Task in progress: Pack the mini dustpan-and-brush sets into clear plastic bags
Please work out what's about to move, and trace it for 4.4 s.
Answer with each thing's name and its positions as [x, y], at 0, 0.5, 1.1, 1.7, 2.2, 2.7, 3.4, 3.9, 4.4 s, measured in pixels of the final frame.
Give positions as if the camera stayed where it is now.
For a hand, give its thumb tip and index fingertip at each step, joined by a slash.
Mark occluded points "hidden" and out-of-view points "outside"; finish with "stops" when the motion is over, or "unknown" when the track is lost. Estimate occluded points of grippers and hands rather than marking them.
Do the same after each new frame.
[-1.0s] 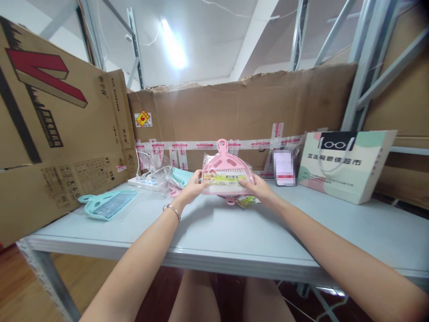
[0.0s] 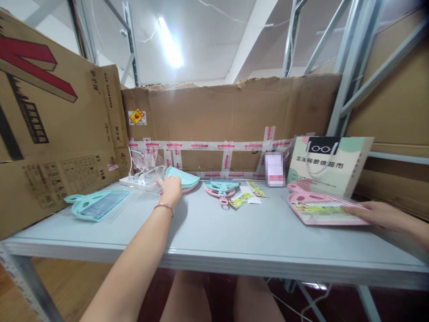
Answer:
bagged pink dustpan-and-brush set: [311, 199] [324, 210] stops
teal mini dustpan: [183, 177] [193, 160] [221, 167] [197, 168] [199, 171] [199, 171] [206, 183] [223, 191] [217, 197]
teal mini brush: [223, 186] [223, 186] [223, 186] [223, 186] [218, 189] [232, 172] [232, 184] [208, 190] [216, 193]
left hand: [176, 186]/[179, 187] [172, 165]/[177, 165] [195, 163]/[188, 150] [180, 165]/[180, 163] [183, 166]/[184, 163] [183, 166]/[184, 161] [196, 173]/[200, 168] [205, 174]/[209, 176] [213, 179]/[215, 180]

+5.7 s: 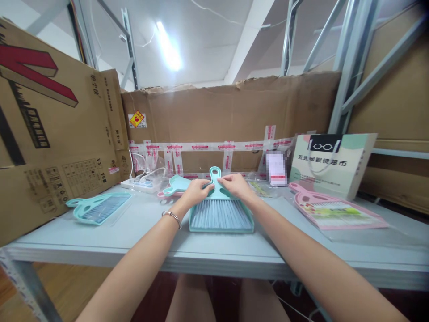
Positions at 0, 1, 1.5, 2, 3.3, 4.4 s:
teal mini dustpan: [221, 207] [213, 192] [204, 182] hidden [207, 172] [212, 168]
teal mini brush: [220, 205] [212, 190] [202, 180] hidden [204, 169] [208, 166]
yellow-green label card: [241, 203] [241, 203] [241, 203] [237, 203] [211, 178] [215, 176]
left hand: [214, 185]/[210, 194] [206, 175]/[206, 180] [191, 166]/[192, 170] unknown
right hand: [213, 180]/[219, 188] [217, 182]/[215, 182] [242, 188]/[245, 190] [240, 211]/[233, 208] [221, 175]/[220, 177] [220, 172]/[216, 173]

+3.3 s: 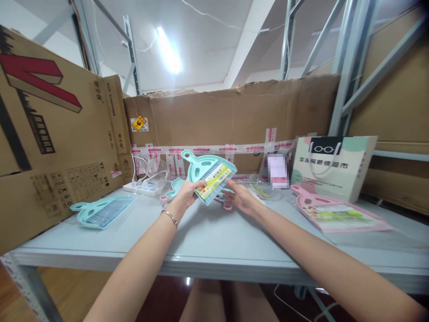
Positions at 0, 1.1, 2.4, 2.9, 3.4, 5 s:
teal mini dustpan: [210, 175] [214, 172] [233, 172] [224, 187] [224, 182] [228, 176]
teal mini brush: [207, 173] [211, 169] [230, 171] [220, 186] [221, 178] [224, 174]
yellow-green label card: [214, 182] [218, 180] [245, 172] [232, 184] stops
clear plastic bag: hidden hidden [195, 175] [202, 173] [210, 166] [220, 173]
left hand: [210, 182]/[206, 171] [213, 180]/[209, 169] [188, 178]/[190, 181] [200, 181]/[201, 180] [209, 183]/[211, 180] unknown
right hand: [224, 179]/[223, 180] [223, 176]/[219, 177] [242, 174]/[237, 171] [232, 185]/[230, 183] [229, 185]/[228, 183] [224, 192]/[232, 184]

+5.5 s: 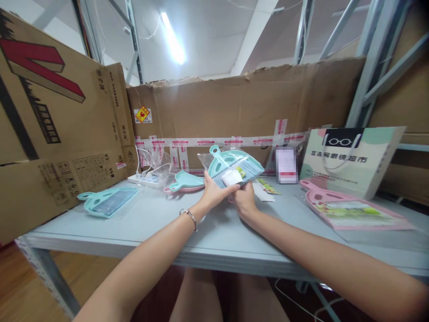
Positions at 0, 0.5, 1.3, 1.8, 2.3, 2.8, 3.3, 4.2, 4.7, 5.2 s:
teal mini dustpan: [233, 168] [234, 169] [232, 175] [224, 178] [224, 181] [227, 165] [223, 165] [223, 171] [285, 188] [337, 202]
teal mini brush: [229, 165] [231, 167] [228, 172] [222, 175] [224, 178] [226, 162] [222, 163] [223, 168] [284, 184] [335, 198]
yellow-green label card: [238, 175] [238, 179] [235, 182] [225, 181] [225, 173] [226, 165] [222, 166] [222, 179] [287, 194] [344, 207]
clear plastic bag: [225, 165] [226, 166] [224, 169] [220, 171] [224, 178] [226, 163] [222, 163] [223, 171] [286, 189] [339, 204]
right hand: [227, 185]/[235, 175] [228, 179]/[238, 179] [237, 177]/[237, 180] [236, 177]/[238, 177] [239, 178]/[237, 177] [242, 180]/[245, 177] [240, 176]/[243, 172] [241, 182]/[240, 173] unknown

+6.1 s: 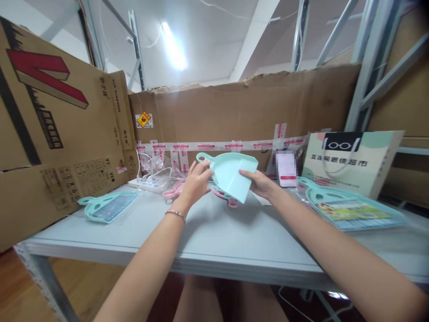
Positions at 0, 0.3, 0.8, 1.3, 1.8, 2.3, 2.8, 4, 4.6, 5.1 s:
teal mini dustpan: [233, 174] [226, 178] [210, 175] [194, 167] [214, 181] [233, 201] [234, 203] [220, 192] [220, 192] [215, 185]
teal mini brush: hidden hidden [222, 193] [236, 173] [249, 182] [231, 196] [231, 199] [219, 189] [219, 189] [213, 183]
yellow-green label card: [263, 200] [263, 200] [263, 200] [263, 200] [263, 200] hidden hidden [258, 193] [258, 181] [258, 169]
left hand: [209, 178]/[216, 175] [208, 174]/[207, 170] [193, 171]/[195, 168] [178, 168]/[179, 163] [199, 173]/[202, 169] [228, 184]/[230, 179] [227, 186]/[229, 182] [213, 175]/[213, 175] [213, 175]/[213, 177] [204, 171]/[203, 175]
right hand: [238, 171]/[236, 169] [237, 170]/[234, 174] [231, 197]/[217, 195] [242, 169]/[239, 169] [263, 156]/[266, 163] [228, 165]/[232, 168] [228, 174]/[229, 177] [255, 203]/[261, 197] [260, 188]/[257, 181] [258, 167]/[256, 169]

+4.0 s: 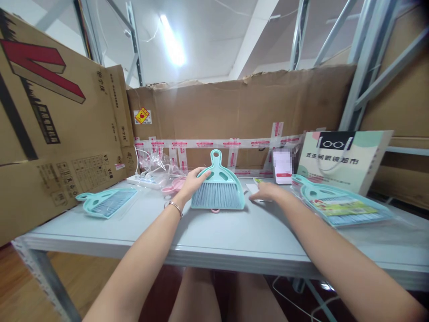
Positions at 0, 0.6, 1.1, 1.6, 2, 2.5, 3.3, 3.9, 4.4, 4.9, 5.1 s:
teal mini dustpan: [218, 188] [218, 187] [213, 181] [211, 179] [220, 176] [221, 173] [226, 176] [230, 175] [229, 175] [225, 174] [220, 184]
teal mini brush: [217, 185] [216, 185] [211, 179] [208, 175] [217, 172] [217, 169] [223, 174] [226, 172] [225, 172] [221, 172] [216, 183]
yellow-green label card: [253, 190] [254, 178] [254, 166] [217, 185] [225, 184] [224, 177] [231, 174] [234, 172] [234, 173] [233, 171] [226, 177]
clear plastic bag: hidden hidden hidden hidden hidden hidden [162, 172] [177, 182] [177, 185] [187, 170] [191, 166]
left hand: [211, 172]/[210, 171] [211, 172]/[211, 173] [202, 167]/[201, 172] [197, 166]/[196, 170] [219, 181]/[212, 173] [218, 178]/[212, 171] [174, 179]/[174, 178] [188, 184]/[193, 186] [196, 188]/[198, 189] [182, 170]/[186, 163] [182, 170]/[185, 162]
right hand: [250, 199]/[257, 194] [256, 185]/[253, 177] [254, 164]/[253, 166] [217, 186]/[219, 186] [221, 185]/[226, 187] [223, 179]/[226, 179] [229, 179]/[233, 177] [232, 177]/[234, 174] [232, 177]/[235, 174] [231, 176]/[230, 172] [225, 183]/[224, 179]

